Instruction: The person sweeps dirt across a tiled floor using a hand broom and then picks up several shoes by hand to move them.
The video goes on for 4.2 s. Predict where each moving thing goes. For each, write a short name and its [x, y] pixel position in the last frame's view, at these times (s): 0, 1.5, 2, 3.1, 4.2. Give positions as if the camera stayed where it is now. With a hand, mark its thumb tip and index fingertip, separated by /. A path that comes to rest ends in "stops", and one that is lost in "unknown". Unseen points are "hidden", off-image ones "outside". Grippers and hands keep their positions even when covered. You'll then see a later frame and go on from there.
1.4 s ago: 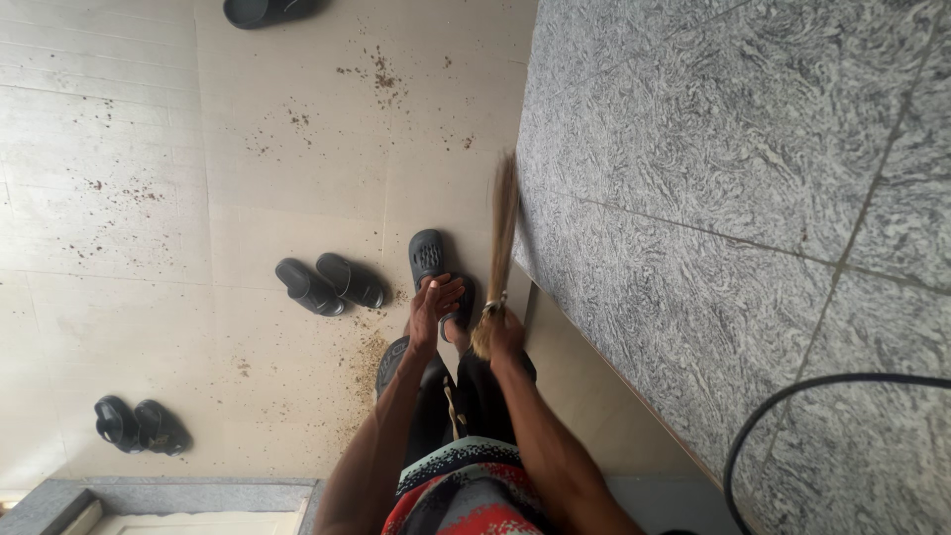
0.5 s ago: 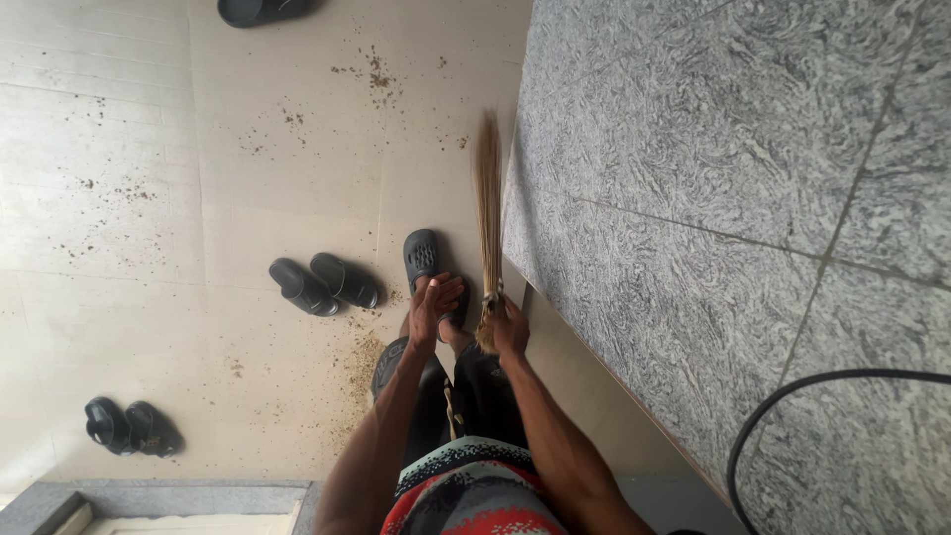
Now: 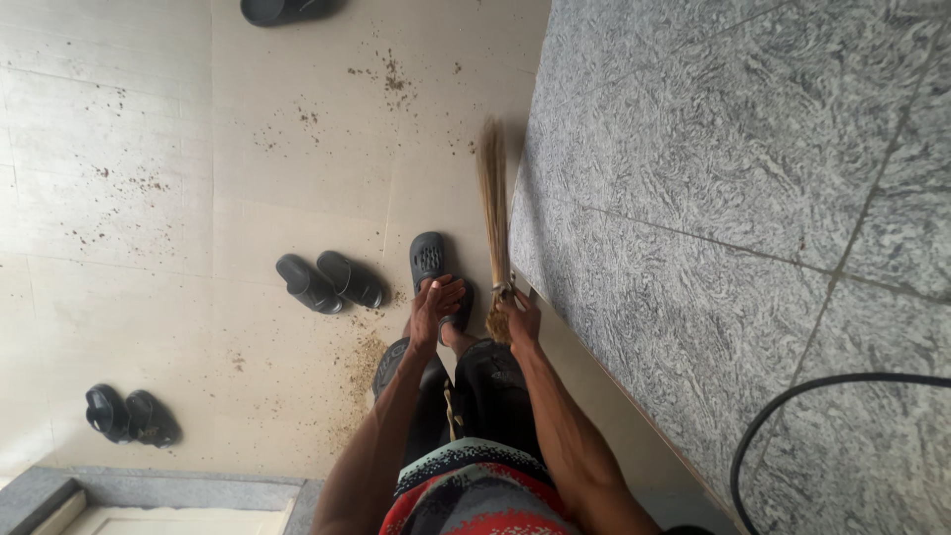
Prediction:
straw hand broom: [498, 238] [448, 267] [501, 239] [510, 210] [499, 230]
left hand: [434, 282]/[447, 276] [414, 285]/[432, 278] [415, 270]/[431, 264] [413, 230]/[432, 229] [421, 234]/[441, 235]
right hand: [498, 306]/[508, 288] [464, 327]/[465, 311] [495, 295]/[503, 283] [495, 277]/[511, 260] [487, 280]/[494, 271]

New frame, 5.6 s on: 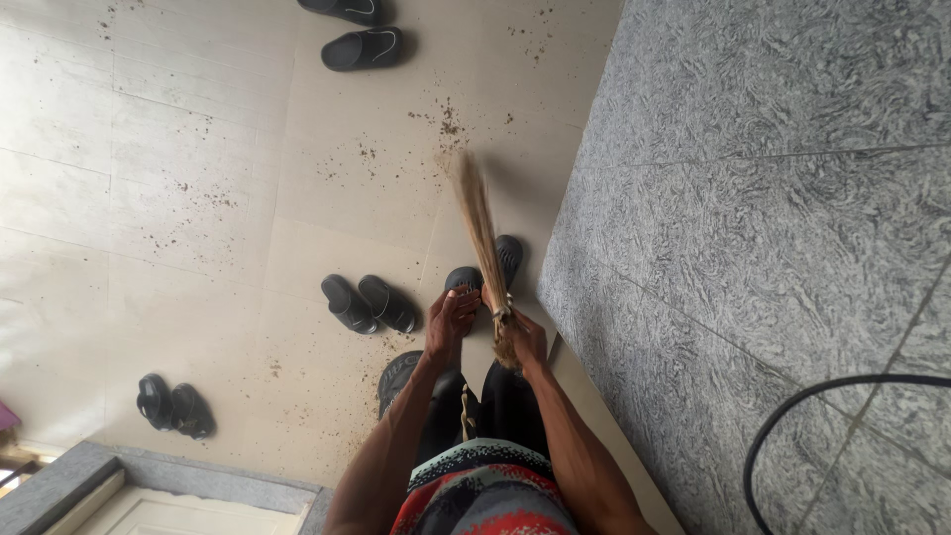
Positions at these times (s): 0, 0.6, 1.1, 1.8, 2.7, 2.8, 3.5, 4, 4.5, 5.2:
straw hand broom: [484, 256] [486, 265] [509, 253] [550, 255] [563, 219] [575, 220] [528, 214] [511, 228] [498, 240] [477, 225]
left hand: [451, 291]/[466, 286] [455, 291]/[471, 286] [460, 288]/[475, 284] [473, 278]/[487, 276] [478, 271]/[493, 270] [478, 272]/[492, 271] [474, 274]/[487, 270] [469, 276]/[483, 271] [460, 276]/[475, 269] [462, 267]/[479, 262]
right hand: [505, 331]/[509, 308] [500, 338]/[506, 307] [517, 324]/[526, 301] [536, 318]/[556, 304] [553, 283]/[568, 269] [558, 272]/[567, 266] [534, 272]/[537, 259] [518, 283]/[521, 268] [504, 292]/[501, 292] [499, 278]/[497, 267]

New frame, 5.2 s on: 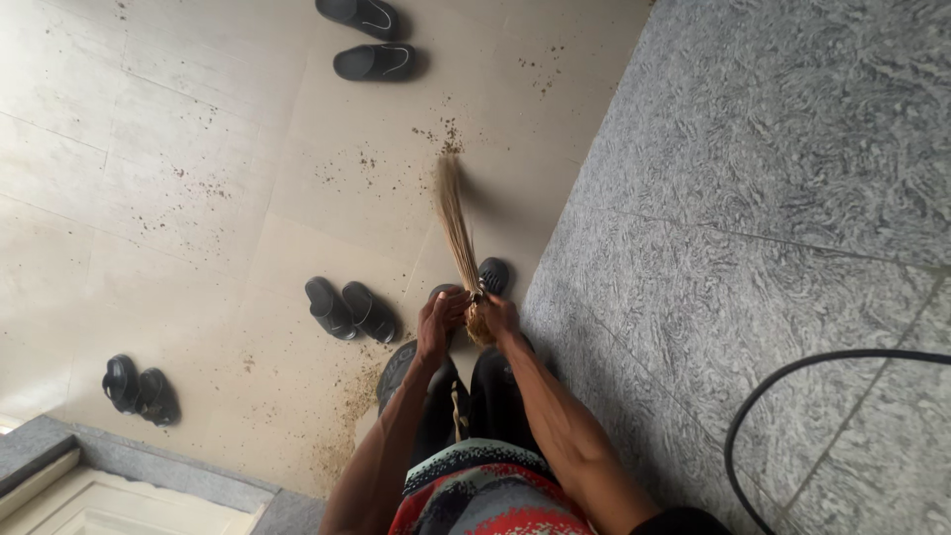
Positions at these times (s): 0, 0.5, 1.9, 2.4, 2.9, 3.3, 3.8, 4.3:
straw hand broom: [462, 250] [519, 246] [463, 220] [470, 221] [475, 170] [494, 102] [498, 74] [507, 87]
left hand: [441, 293]/[458, 288] [458, 271]/[474, 268] [437, 238]/[457, 236] [443, 233]/[462, 233] [458, 212]/[470, 224] [500, 163]/[508, 168] [506, 134]/[510, 137] [526, 148]/[521, 140]
right hand: [478, 304]/[477, 293] [512, 298]/[520, 289] [479, 279]/[482, 268] [481, 273]/[480, 264] [492, 247]/[493, 230] [515, 209]/[520, 195] [508, 225]/[537, 166] [517, 219]/[558, 171]

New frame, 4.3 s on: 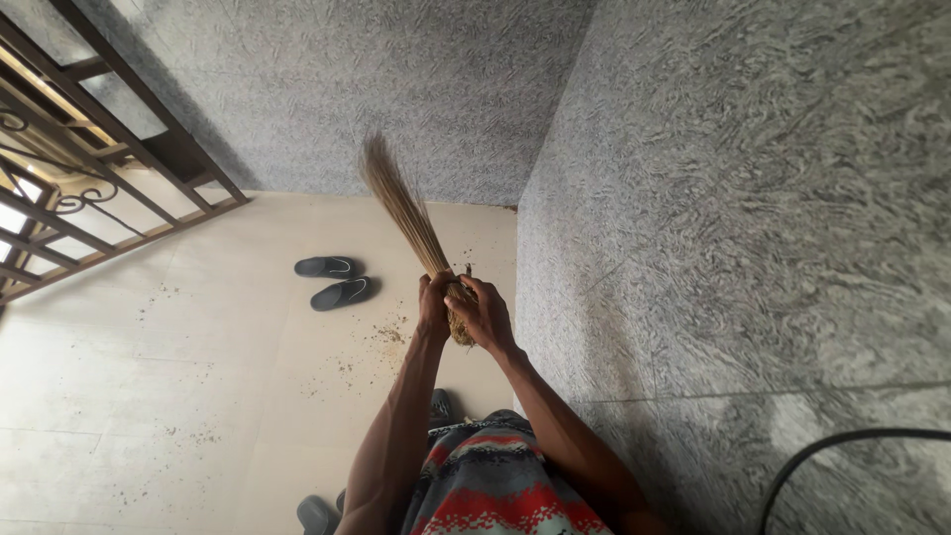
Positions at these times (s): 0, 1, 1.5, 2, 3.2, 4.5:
straw hand broom: [425, 245] [427, 241] [414, 261] [409, 265] [409, 263] [420, 244]
left hand: [447, 274]/[444, 274] [452, 280]/[447, 276] [434, 263]/[439, 265] [436, 269]/[447, 272] [426, 259]/[447, 256] [438, 272]/[445, 280]
right hand: [449, 300]/[465, 276] [463, 320]/[473, 287] [506, 266]/[495, 247] [459, 254]/[456, 246] [506, 226]/[498, 217] [443, 314]/[452, 290]

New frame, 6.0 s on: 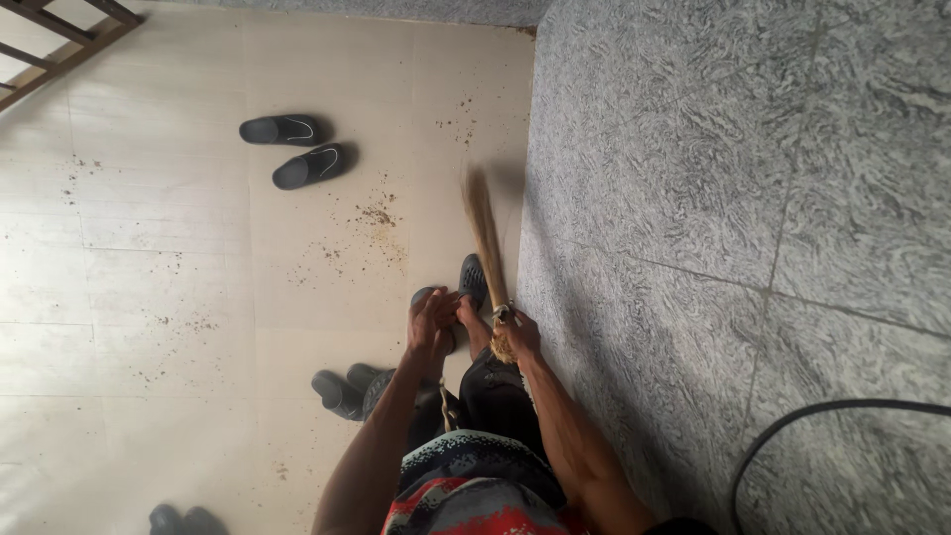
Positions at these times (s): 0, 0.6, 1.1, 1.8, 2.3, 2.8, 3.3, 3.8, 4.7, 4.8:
straw hand broom: [490, 263] [472, 259] [478, 255] [493, 233] [495, 223] [490, 232] [497, 228] [474, 216] [526, 204] [501, 206]
left hand: [436, 293]/[446, 289] [438, 287]/[449, 283] [438, 289]/[449, 286] [446, 285]/[457, 282] [449, 273]/[460, 270] [443, 263]/[455, 259] [445, 254]/[457, 251] [447, 245]/[457, 242] [455, 220]/[466, 223] [452, 219]/[464, 222]
right hand: [495, 326]/[501, 309] [487, 317]/[489, 303] [488, 308]/[488, 303] [505, 291]/[510, 270] [506, 277]/[509, 271] [500, 275]/[505, 272] [499, 288]/[508, 268] [493, 270]/[495, 258] [519, 258]/[527, 247] [511, 255]/[514, 248]

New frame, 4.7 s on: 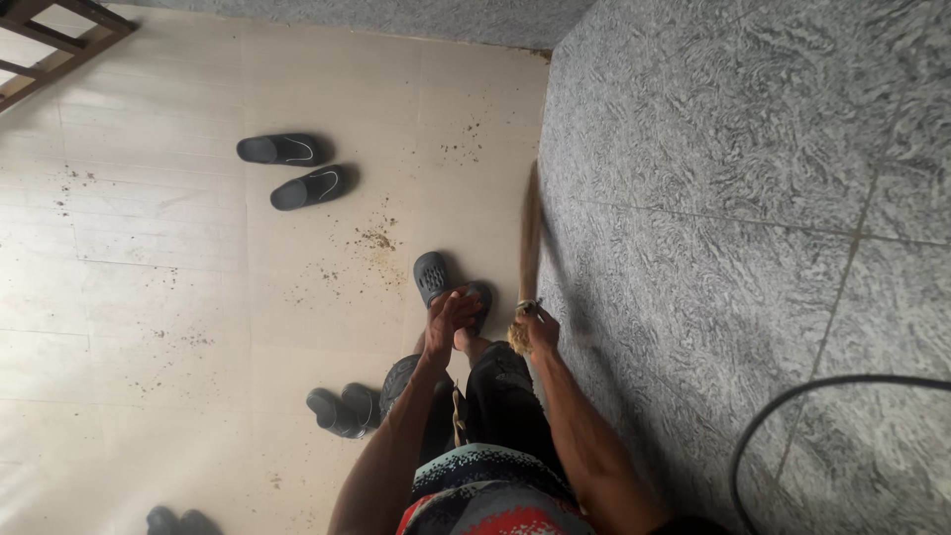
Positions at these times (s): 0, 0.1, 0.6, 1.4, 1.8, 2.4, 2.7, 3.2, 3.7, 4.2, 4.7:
straw hand broom: [529, 260] [503, 259] [520, 267] [477, 251] [500, 255] [480, 258] [448, 255] [443, 262] [456, 251] [469, 252] [469, 235]
left hand: [453, 292]/[465, 288] [451, 292]/[463, 287] [452, 287]/[463, 284] [447, 286]/[459, 284] [441, 286]/[454, 283] [439, 284]/[451, 281] [437, 286]/[451, 282] [438, 288]/[456, 285] [425, 288]/[445, 282] [413, 277]/[428, 273] [416, 271]/[432, 268]
right hand: [518, 318]/[528, 302] [511, 313]/[514, 302] [515, 321]/[522, 306] [487, 313]/[488, 297] [491, 317]/[502, 298] [482, 323]/[492, 300] [467, 319]/[467, 299] [462, 322]/[462, 309] [461, 300]/[462, 295] [466, 316]/[478, 294] [481, 311]/[489, 282]

